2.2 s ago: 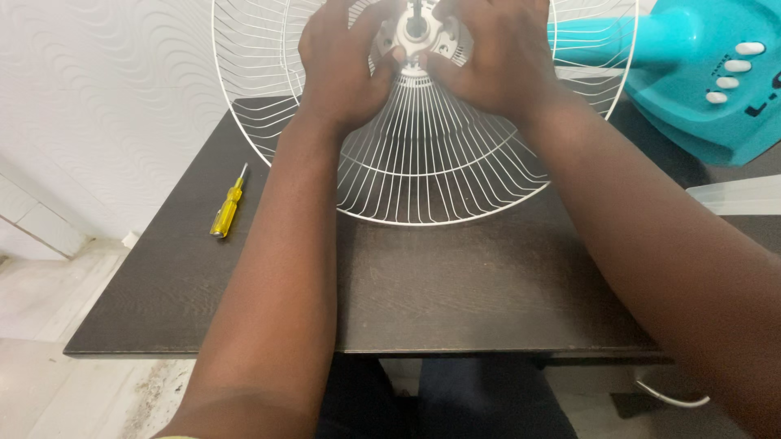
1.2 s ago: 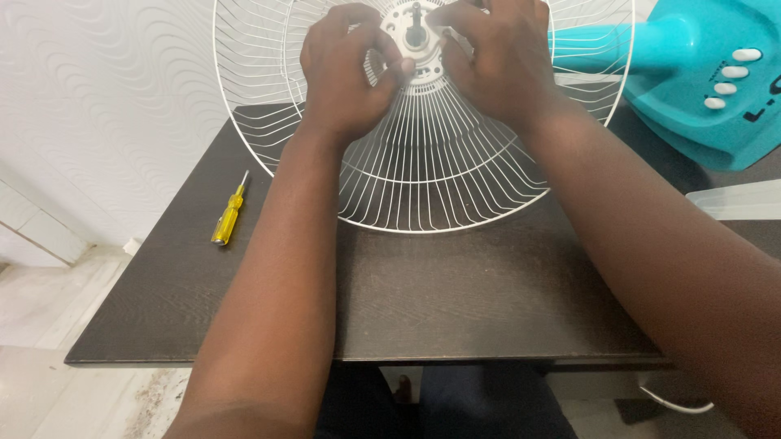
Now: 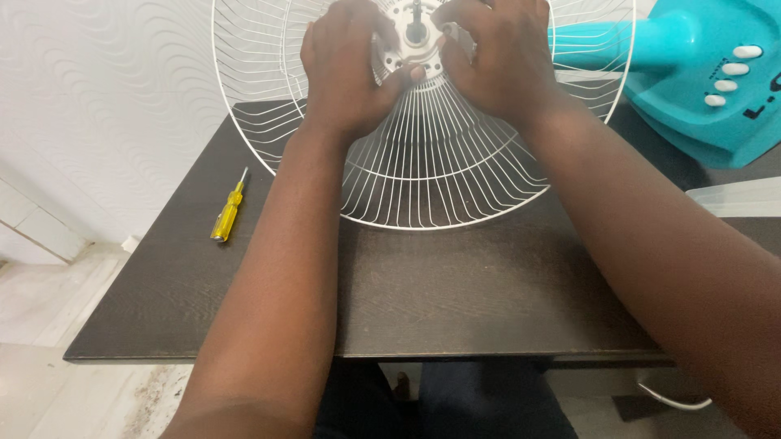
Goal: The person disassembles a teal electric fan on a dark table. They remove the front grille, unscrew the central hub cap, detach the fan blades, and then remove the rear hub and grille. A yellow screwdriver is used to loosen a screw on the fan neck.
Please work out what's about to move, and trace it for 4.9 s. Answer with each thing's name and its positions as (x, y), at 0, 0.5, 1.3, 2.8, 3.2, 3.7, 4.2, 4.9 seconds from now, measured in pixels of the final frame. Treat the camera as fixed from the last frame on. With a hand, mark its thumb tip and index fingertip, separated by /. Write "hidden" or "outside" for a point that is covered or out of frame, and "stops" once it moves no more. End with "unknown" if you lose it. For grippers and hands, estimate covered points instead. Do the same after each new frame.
left hand: (420, 74)/(390, 34) (419, 72)/(386, 24) (419, 76)/(400, 11) (420, 71)/(386, 30) (419, 76)/(387, 53) (419, 73)/(384, 27) (417, 73)/(392, 18) (422, 74)/(392, 61)

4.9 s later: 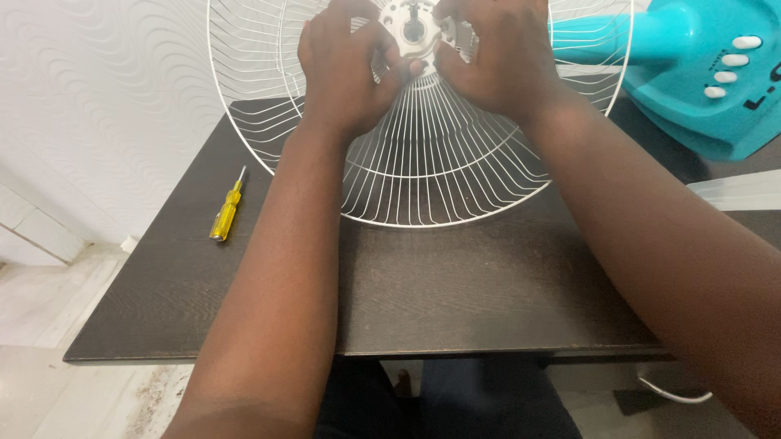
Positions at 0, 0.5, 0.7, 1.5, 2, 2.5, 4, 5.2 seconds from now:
left hand: (420, 70)/(389, 58) (416, 69)/(389, 12) (421, 68)/(383, 43) (417, 69)/(379, 38) (417, 69)/(393, 6) (416, 65)/(379, 33) (413, 71)/(389, 13) (417, 68)/(383, 19)
right hand: (455, 48)/(448, 24) (460, 36)/(451, 25) (461, 35)/(452, 20) (457, 32)/(450, 21) (451, 45)/(448, 23) (457, 39)/(451, 22) stops

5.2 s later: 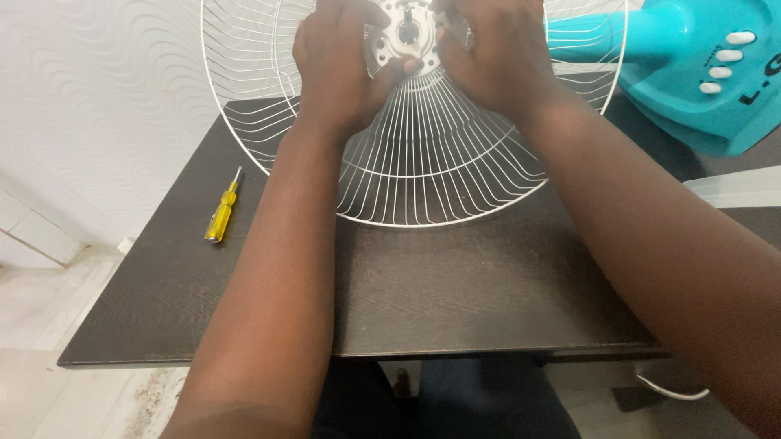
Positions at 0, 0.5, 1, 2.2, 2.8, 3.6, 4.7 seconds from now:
white wire fan grille: (410, 54) (410, 52) (409, 54) (414, 79) stops
white plastic ring nut: (409, 33) (410, 31) (409, 33) (414, 75) (414, 77) (422, 74) (452, 35)
left hand: (415, 67)/(380, 19) (416, 68)/(381, 54) (416, 66)/(391, 7) (422, 102)/(396, 62) (423, 105)/(396, 68) (428, 104)/(411, 57) (421, 106)/(415, 51)
right hand: (453, 38)/(448, 17) (451, 46)/(446, 24) (447, 43)/(442, 28) (446, 64)/(443, 46) (446, 63)/(447, 49) (440, 77)/(453, 66) (463, 32)/(472, 17)

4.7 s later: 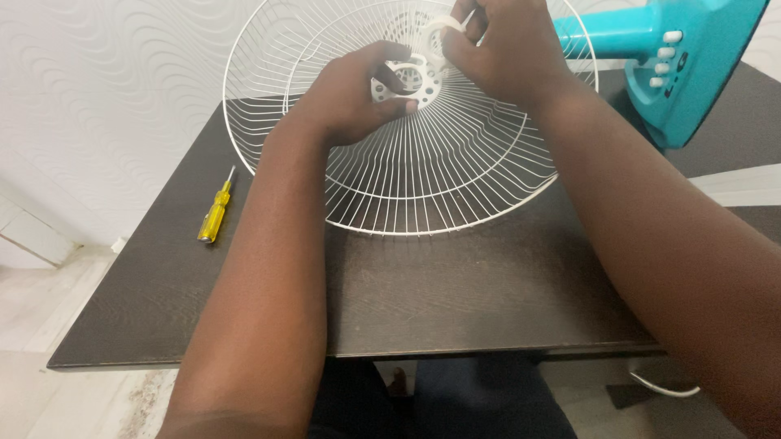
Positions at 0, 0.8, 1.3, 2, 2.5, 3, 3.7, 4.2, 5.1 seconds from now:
white wire fan grille: (406, 88) (412, 88) (414, 85) (416, 88) (417, 94) (428, 97) (443, 117) (440, 118) (451, 126)
white plastic ring nut: (442, 40) (475, 70) (516, 94) (542, 139) (568, 130) (661, 130) outside outside outside
left hand: (412, 110)/(405, 55) (421, 118)/(408, 83) (426, 115)/(413, 85) (465, 108)/(456, 85) (549, 147)/(521, 127) (615, 150)/(548, 127) (667, 199)/(623, 156) (663, 194)/(629, 163) (751, 245)/outside
right hand: (453, 37)/(461, 23) (483, 66)/(497, 43) (521, 93)/(539, 72) (538, 144)/(555, 125) (554, 136)/(574, 122) (632, 130)/(650, 121) (750, 152)/(763, 147) outside outside

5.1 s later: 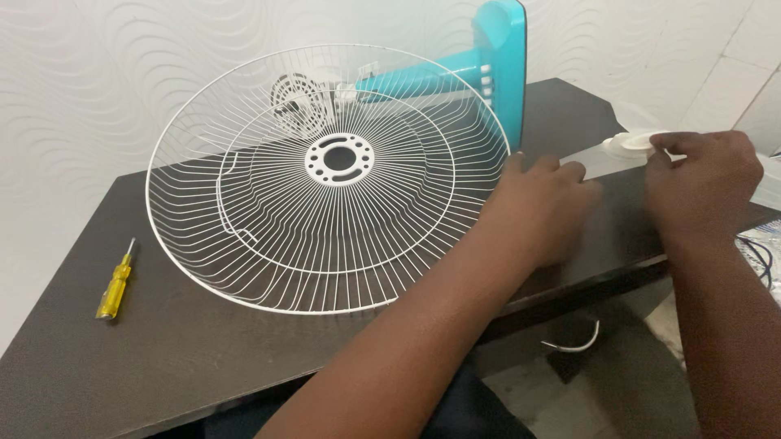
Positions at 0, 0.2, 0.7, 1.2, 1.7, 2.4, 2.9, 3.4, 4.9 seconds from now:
white wire fan grille: (339, 160) (339, 159) (342, 160) (340, 160) (324, 164) (343, 102) (500, 44) (642, 60) (702, 82)
white plastic ring nut: (642, 141) (640, 140) (548, 142) stops
teal fan body with base and motor: (444, 74) (444, 74) (444, 74) (444, 74) (444, 74) (444, 74) (444, 74) (444, 74) (469, 72)
left hand: (571, 220)/(586, 197) (570, 216)/(582, 198) (574, 213)/(579, 205) (551, 204)/(547, 159) (522, 157)/(514, 138) (582, 161)/(572, 129) (724, 219)/(713, 190) (701, 242)/(753, 217) (413, 95)/(420, 59)
right hand: (664, 160)/(668, 152) (672, 163)/(671, 151) (667, 162)/(676, 151) (658, 156)/(669, 147) (517, 120)/(487, 144) (572, 107)/(537, 121) (726, 164)/(680, 152) (760, 215)/(720, 192) (750, 183)/(729, 192)

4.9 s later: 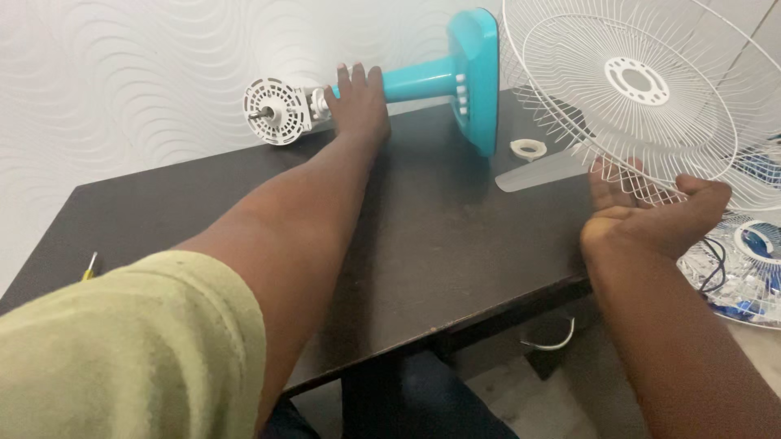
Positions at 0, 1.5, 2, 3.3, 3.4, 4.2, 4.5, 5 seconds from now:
white wire fan grille: (636, 82) (602, 96) (604, 96) (611, 106) (610, 115) (613, 95) (613, 95) (596, 104)
teal fan body with base and motor: (425, 80) (375, 118) (370, 118) (377, 115) (381, 118) (406, 111) (406, 108) (399, 112)
left hand: (374, 105)/(377, 70) (346, 149)/(346, 113) (347, 161)/(341, 118) (311, 128)/(256, 98) (315, 130)/(268, 95) (313, 131)/(282, 106) (311, 132)/(284, 113) (310, 133)/(287, 123)
right hand: (683, 179)/(674, 187) (663, 173)/(660, 183) (662, 173)/(658, 191) (661, 173)/(651, 192) (661, 178)/(660, 197) (657, 156)/(698, 178) (649, 157)/(706, 188) (630, 161)/(694, 194)

